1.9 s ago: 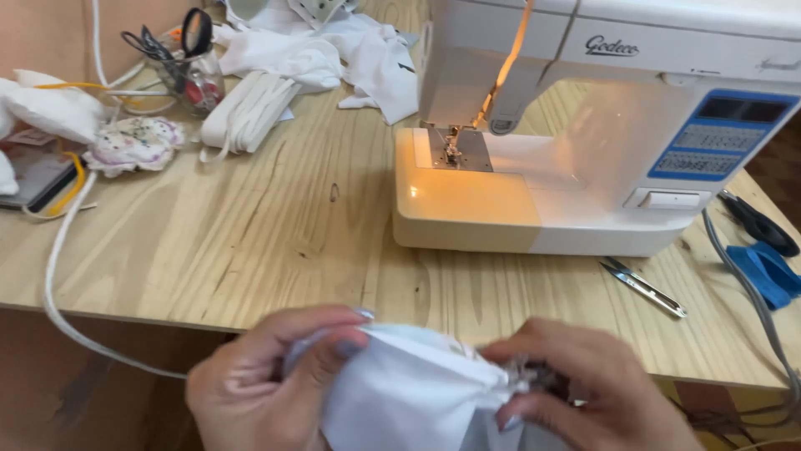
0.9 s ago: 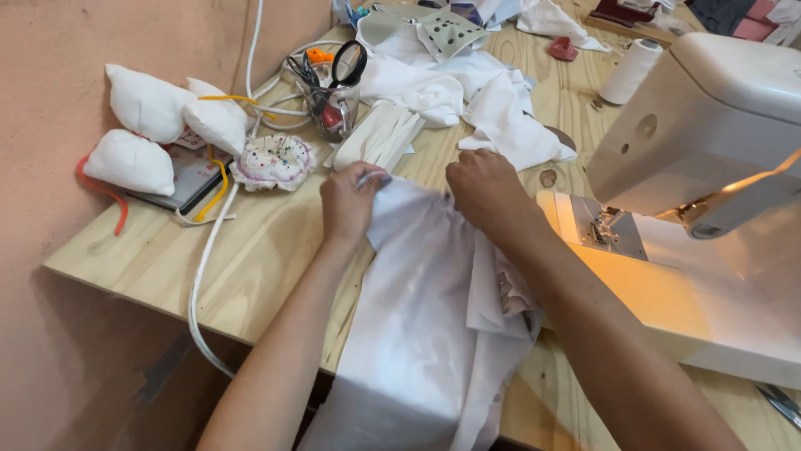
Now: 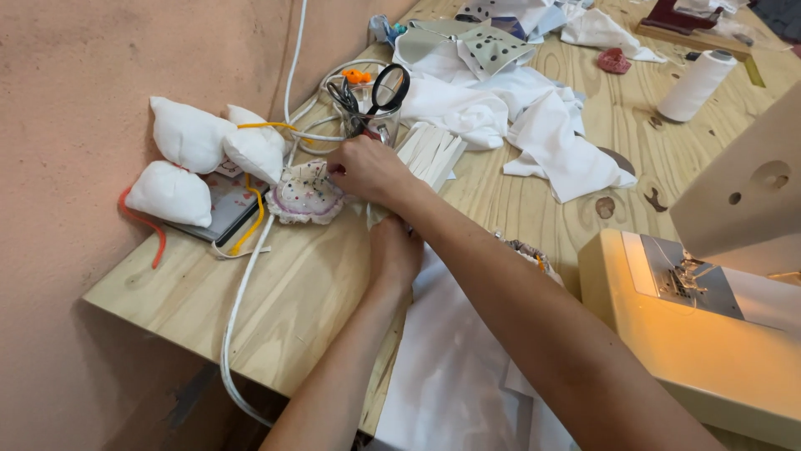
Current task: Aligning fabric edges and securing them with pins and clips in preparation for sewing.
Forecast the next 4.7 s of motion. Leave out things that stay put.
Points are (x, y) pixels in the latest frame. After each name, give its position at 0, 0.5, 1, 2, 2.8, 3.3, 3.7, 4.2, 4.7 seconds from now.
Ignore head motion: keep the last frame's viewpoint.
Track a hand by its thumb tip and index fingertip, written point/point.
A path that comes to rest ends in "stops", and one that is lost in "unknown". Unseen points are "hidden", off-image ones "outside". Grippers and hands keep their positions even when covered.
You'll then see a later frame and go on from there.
white fabric piece with orange clip: (451, 363) (464, 357) (481, 381) (519, 408) (522, 399) (533, 405) (544, 412) (553, 418) (561, 426)
blue-headed sewing pin: (328, 175) (416, 106) (478, 249) (510, 310) (524, 293) (530, 296) (540, 294) (564, 299) (562, 286)
left hand: (418, 227)/(417, 237) (427, 213)/(427, 211) (442, 214)/(448, 212) (502, 280)/(498, 270) (482, 282)/(481, 261) (506, 277)/(497, 255) (523, 290)/(494, 197) (530, 294)/(527, 277) (539, 310)/(536, 294)
right hand: (337, 177)/(331, 175) (418, 101)/(411, 106) (486, 247)/(477, 251) (522, 325)/(515, 311) (541, 299)/(528, 293) (547, 302)/(535, 298) (566, 297)/(545, 285) (583, 299)/(568, 297) (584, 287)/(568, 278)

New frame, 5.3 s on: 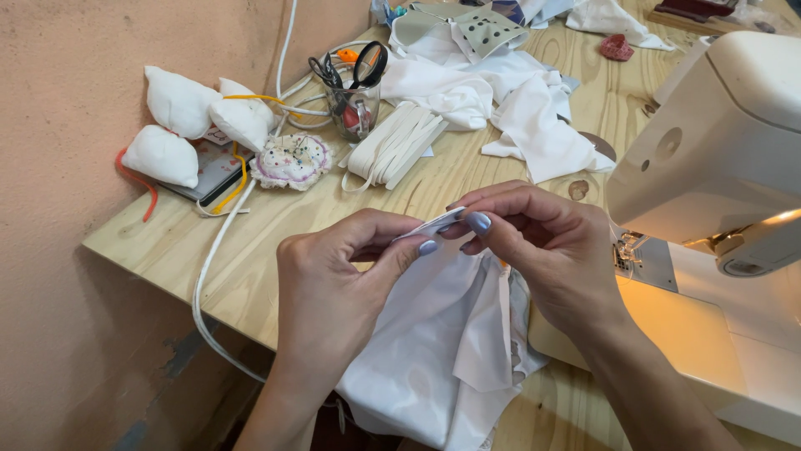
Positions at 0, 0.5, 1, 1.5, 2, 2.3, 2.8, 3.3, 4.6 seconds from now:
white fabric piece with orange clip: (436, 341) (439, 341) (454, 345) (459, 346) (446, 339) (447, 340) (454, 340) (466, 343) (461, 343)
blue-headed sewing pin: (458, 220) (459, 219) (448, 224) (450, 240) (465, 221) (466, 220) (471, 216) (469, 214) (476, 211)
left hand: (428, 240)/(417, 228) (440, 245)/(431, 232) (424, 227)/(424, 242) (424, 226)/(428, 233) (434, 218)/(436, 209) (437, 216)/(435, 207) (436, 221)/(437, 210) (436, 209)/(437, 211) (437, 218)/(440, 210)
right hand: (475, 217)/(463, 214) (481, 210)/(470, 210) (461, 233)/(468, 225) (466, 256)/(467, 242) (483, 227)/(491, 220) (485, 225)/(494, 221) (484, 220)/(493, 216) (482, 227)/(488, 216) (491, 223)/(502, 217)

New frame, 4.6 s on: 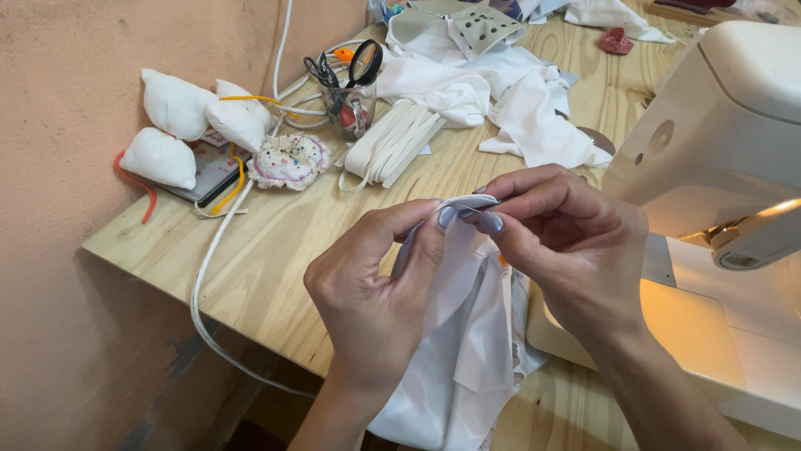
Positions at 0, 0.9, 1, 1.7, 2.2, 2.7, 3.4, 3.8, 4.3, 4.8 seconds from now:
white fabric piece with orange clip: (457, 345) (470, 350) (469, 350) (473, 348) (447, 347) stops
blue-headed sewing pin: (471, 210) (469, 228) (466, 229) (471, 224) (475, 224) (485, 228) (488, 239) (487, 235) (487, 241) (488, 231)
left hand: (431, 218)/(434, 210) (448, 220)/(447, 213) (445, 215)/(447, 215) (456, 219)/(456, 214) (440, 222)/(436, 209) (443, 234)/(452, 213) (450, 235)/(460, 225) (445, 231)/(454, 229) (445, 236)/(458, 227) (461, 247)/(475, 246)
right hand: (486, 223)/(497, 216) (485, 226)/(482, 226) (480, 228)/(478, 226) (482, 224)/(484, 219) (489, 229)/(491, 222) (504, 230)/(501, 225) (509, 245)/(505, 234) (501, 242)/(505, 235) (509, 243)/(507, 241) (504, 220)/(499, 221)

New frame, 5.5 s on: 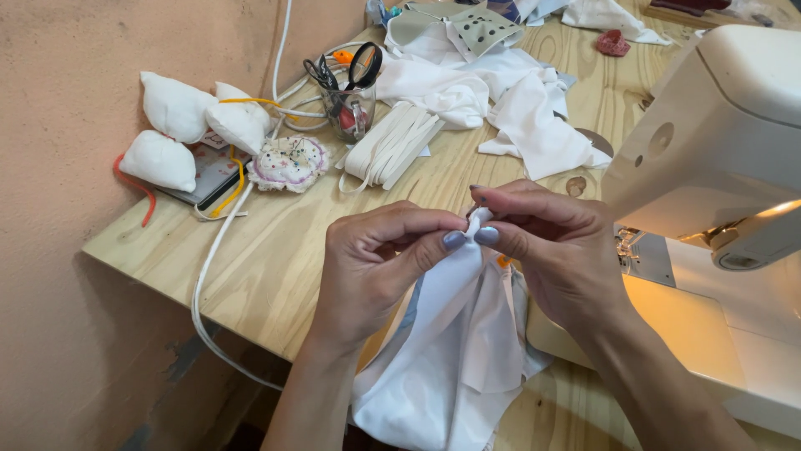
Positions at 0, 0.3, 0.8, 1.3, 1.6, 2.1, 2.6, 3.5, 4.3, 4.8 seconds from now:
white fabric piece with orange clip: (448, 345) (447, 343) (447, 344) (440, 342) (437, 346) (442, 347) (442, 331) outside (555, 433) (560, 448)
blue-headed sewing pin: (477, 219) (475, 220) (472, 219) (470, 210) (464, 209) (452, 207) (448, 118) hidden outside outside
left hand: (457, 238)/(463, 224) (455, 238)/(461, 224) (455, 234)/(458, 218) (433, 228)/(443, 213) (424, 252)/(446, 201) (436, 216)/(437, 201) (381, 349)/(388, 356) outside/(339, 444) (422, 303)/(397, 254) (735, 401)/(712, 401)
right hand: (484, 235)/(481, 193) (481, 236)/(482, 196) (478, 232)/(480, 203) (488, 213)/(483, 185) (474, 219)/(461, 200) (448, 237)/(442, 189) (444, 143)/(467, 160) outside outside outside

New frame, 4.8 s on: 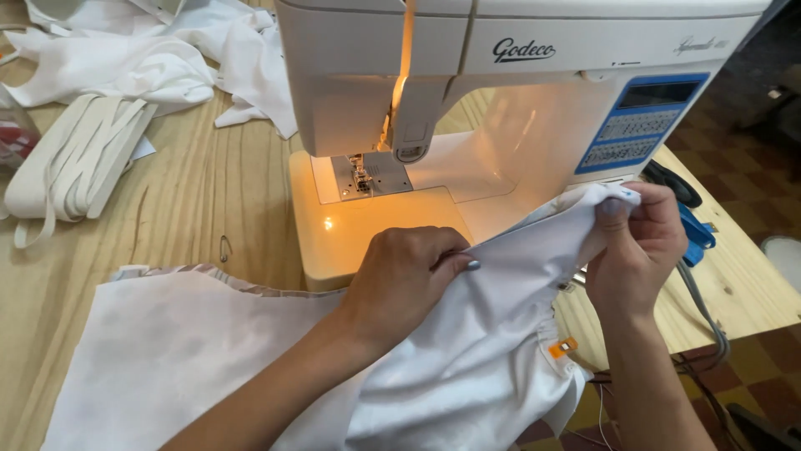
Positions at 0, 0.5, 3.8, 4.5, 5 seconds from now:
white fabric piece with orange clip: (376, 376) (407, 371) hidden (311, 336) (320, 333)
thin sewing pin: hidden hidden hidden (474, 272) (453, 279)
left hand: (470, 259)/(458, 268) (469, 278)/(463, 279) unknown
right hand: (613, 198)/(622, 195) (577, 196)/(598, 185) outside (478, 257)/(476, 271) (462, 281)/(463, 285)

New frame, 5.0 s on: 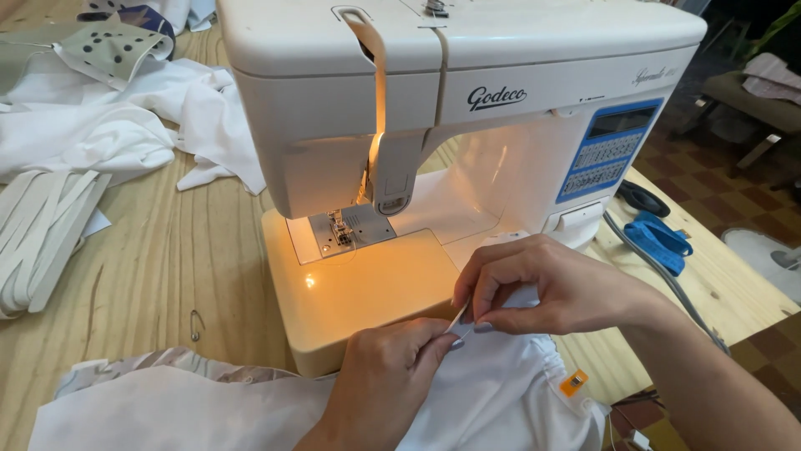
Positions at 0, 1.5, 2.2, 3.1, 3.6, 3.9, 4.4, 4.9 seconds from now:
white fabric piece with orange clip: (325, 407) (350, 398) (351, 396) (352, 396) (353, 396) (348, 399) (345, 402) (342, 404)
thin sewing pin: (468, 323) (465, 306) (461, 314) (450, 316) (446, 316) (457, 306) (465, 302) hidden
left hand: (455, 343)/(457, 332) (444, 332)/(442, 328) (442, 323)/(437, 324) (433, 323)/(431, 331) (429, 322)/(428, 330) (437, 330)/(436, 325) (445, 336)/(449, 316) (442, 344)/(443, 319)
right hand: (479, 325)/(480, 329) (483, 308)/(492, 313) (470, 317)/(478, 322) (460, 322)/(466, 322) (462, 310)/(464, 322) (470, 301)/(468, 312) (474, 293)/(473, 307) (471, 292)/(473, 303)

